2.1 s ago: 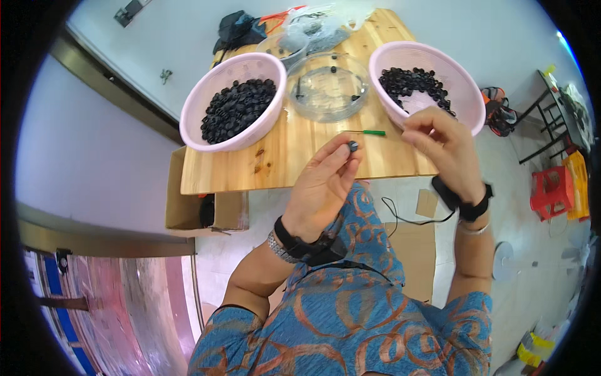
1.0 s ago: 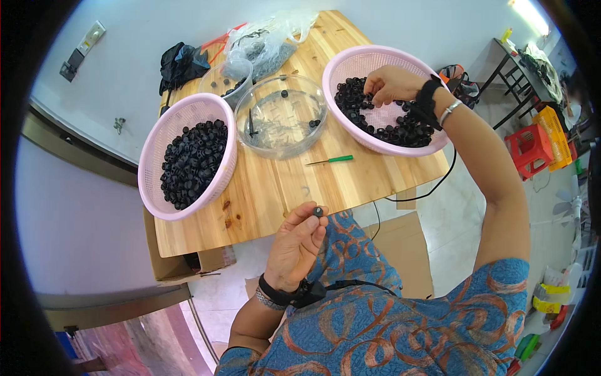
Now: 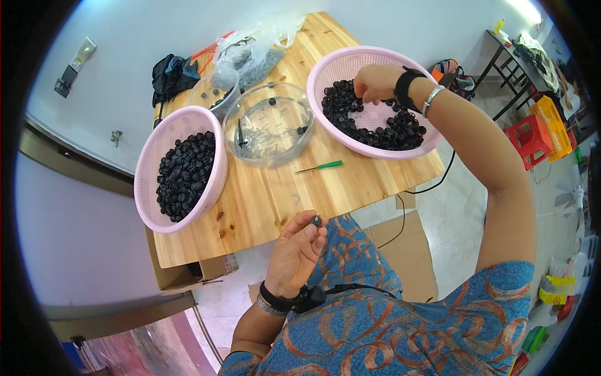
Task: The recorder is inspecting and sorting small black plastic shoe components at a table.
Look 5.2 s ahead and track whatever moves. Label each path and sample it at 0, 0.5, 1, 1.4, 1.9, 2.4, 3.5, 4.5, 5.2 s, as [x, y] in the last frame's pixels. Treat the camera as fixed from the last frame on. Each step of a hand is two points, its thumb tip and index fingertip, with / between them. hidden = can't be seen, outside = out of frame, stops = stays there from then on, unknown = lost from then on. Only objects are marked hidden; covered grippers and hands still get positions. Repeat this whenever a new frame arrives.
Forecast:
small black plastic plunger with metal spring: [316, 221] [306, 214] [317, 222] [321, 242] [340, 262] [339, 258] [352, 261] [341, 263] [337, 259]
small black plastic round housing: [357, 102] [348, 105] [325, 230] [327, 249] [340, 270] [343, 267] hidden [327, 258] [325, 252]
left hand: [309, 227]/[311, 214] [298, 219]/[303, 203] [311, 231]/[312, 214] [315, 251]/[319, 235] [329, 268]/[341, 252] [331, 267]/[338, 248] [343, 270]/[344, 260] [319, 266]/[322, 248] [316, 259]/[318, 243]
right hand: [369, 102]/[365, 98] [359, 113]/[357, 107] [336, 232]/[331, 224] [338, 253]/[336, 241] [347, 264]/[341, 250] [345, 262]/[346, 251] [352, 270]/[352, 256] [343, 270]/[344, 258] [338, 266]/[341, 256]

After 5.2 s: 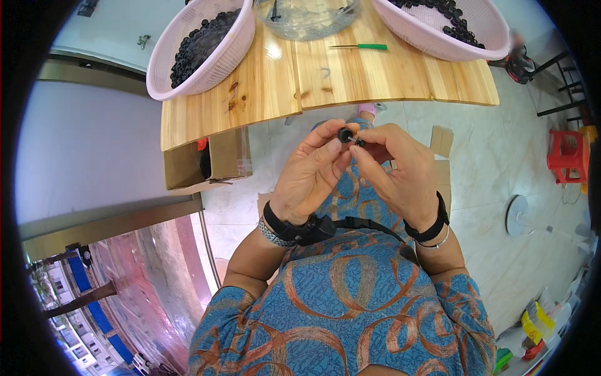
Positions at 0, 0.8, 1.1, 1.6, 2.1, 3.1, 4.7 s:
small black plastic round housing: [346, 135] [349, 141] [349, 140] [351, 142] [351, 142] [353, 153] [353, 152]
left hand: [333, 142]/[340, 122] [338, 150]/[345, 130] [336, 148]/[345, 129] [339, 150]/[346, 130] [338, 149]/[347, 131] [345, 161]/[351, 142] [344, 161]/[348, 142]

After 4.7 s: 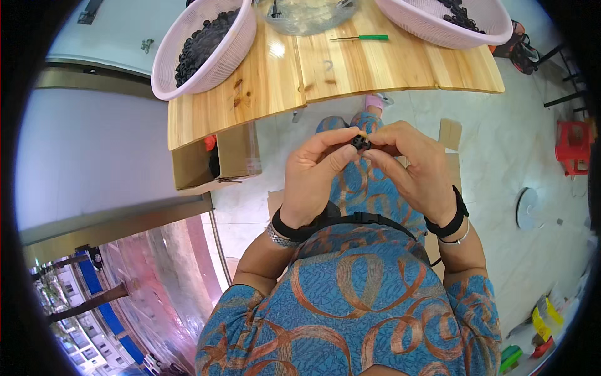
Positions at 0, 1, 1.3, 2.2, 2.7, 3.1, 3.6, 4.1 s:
small black plastic plunger with metal spring: [365, 144] [386, 129] [372, 134] [368, 140] [369, 142] [367, 142] [361, 140] [369, 159]
small black plastic round housing: [359, 142] [351, 132] [347, 132] [352, 135] [357, 138] [360, 139] [357, 138] [366, 159]
left hand: [349, 152]/[354, 132] [338, 139]/[345, 123] [335, 140]/[340, 121] [340, 142]/[346, 124] [345, 146]/[350, 125] [349, 149]/[352, 129] [346, 146]/[352, 128] [352, 159]/[362, 146]
right hand: [375, 155]/[379, 142] [393, 138]/[382, 128] [384, 143]/[378, 133] [376, 153]/[381, 140] [377, 155]/[385, 144] [379, 158]/[385, 143] [374, 155]/[378, 141] [376, 177]/[377, 154]

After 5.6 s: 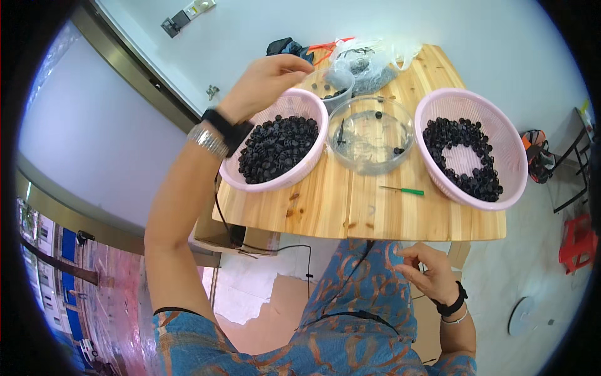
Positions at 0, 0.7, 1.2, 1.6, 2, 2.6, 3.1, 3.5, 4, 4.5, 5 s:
small black plastic plunger: hidden hidden [330, 82] [324, 153] [315, 255] [314, 238] [313, 223] [340, 249] [376, 265] [388, 262] [374, 249]
tiny metal spring: hidden hidden hidden hidden hidden hidden hidden [340, 252] [366, 256] [391, 259] [377, 248]
left hand: [295, 77]/[302, 72] [320, 102]/[324, 101] [332, 75]/[337, 77] [313, 146]/[327, 151] [308, 255]/[321, 250] [302, 248]/[313, 242] [303, 228]/[310, 214] [329, 253]/[338, 241] [368, 270]/[377, 255] [378, 262]/[389, 251] [366, 251]/[374, 241]
right hand: [399, 269]/[403, 255] [403, 252]/[406, 243] [404, 244]/[407, 231] [383, 133]/[386, 133] [374, 119]/[373, 115] [373, 120]/[374, 116] [332, 210]/[335, 208] [349, 257]/[351, 251] [384, 273]/[387, 267] [396, 267]/[397, 260] [475, 181]/[474, 171]

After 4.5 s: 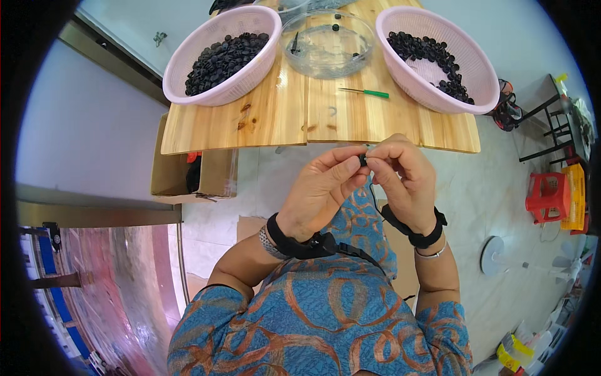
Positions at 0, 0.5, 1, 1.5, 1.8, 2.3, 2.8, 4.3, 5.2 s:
small black plastic plunger: [362, 160] [344, 151] [338, 167] [336, 139] [364, 120] [352, 141] [358, 152] [392, 151] [377, 154]
tiny metal spring: [366, 156] [346, 149] [341, 165] [355, 135] [364, 116] [353, 137] [359, 151] [389, 150] [372, 153]
small black plastic round housing: hidden hidden hidden [420, 57] [373, 133] [355, 151] [357, 166] [362, 150] [359, 145]
left hand: [351, 162]/[362, 150] [335, 153]/[343, 142] [328, 168]/[336, 157] [326, 141]/[335, 132] [349, 125]/[358, 115] [338, 145]/[346, 131] [346, 156]/[348, 150] [350, 155]/[358, 138] [347, 150]/[358, 135]
right hand: [374, 164]/[373, 155] [452, 73]/[449, 65] [439, 63]/[436, 61] [429, 66]/[426, 58] [380, 144]/[379, 122] [360, 164]/[361, 142] [364, 162]/[358, 145] [395, 159]/[393, 144] [377, 163]/[385, 150]

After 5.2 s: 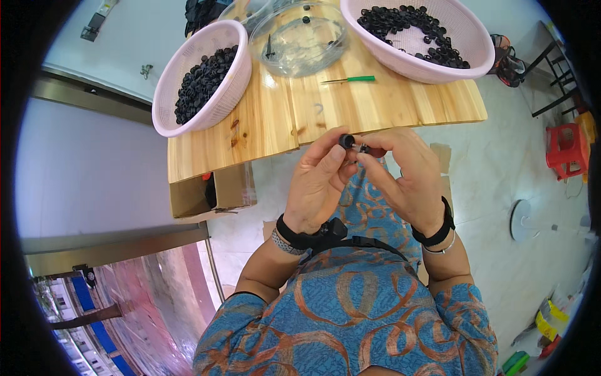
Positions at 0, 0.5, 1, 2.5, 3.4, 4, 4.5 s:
small black plastic plunger: [363, 149] [367, 150] [359, 152] [353, 158] [365, 187] [360, 167] hidden
small black plastic round housing: [347, 141] [346, 144] [343, 145] [349, 158] [361, 188] [357, 168] hidden
left hand: [335, 149]/[344, 130] [339, 155]/[341, 132] [337, 154]/[341, 133] [346, 169]/[349, 149] [352, 193]/[361, 176] [345, 173]/[357, 156] [185, 92]/[188, 72]
right hand: [366, 158]/[372, 143] [369, 161]/[375, 147] [365, 161]/[371, 147] [366, 168]/[369, 160] [366, 205]/[380, 184] [361, 184]/[373, 165] [379, 168]/[384, 151]

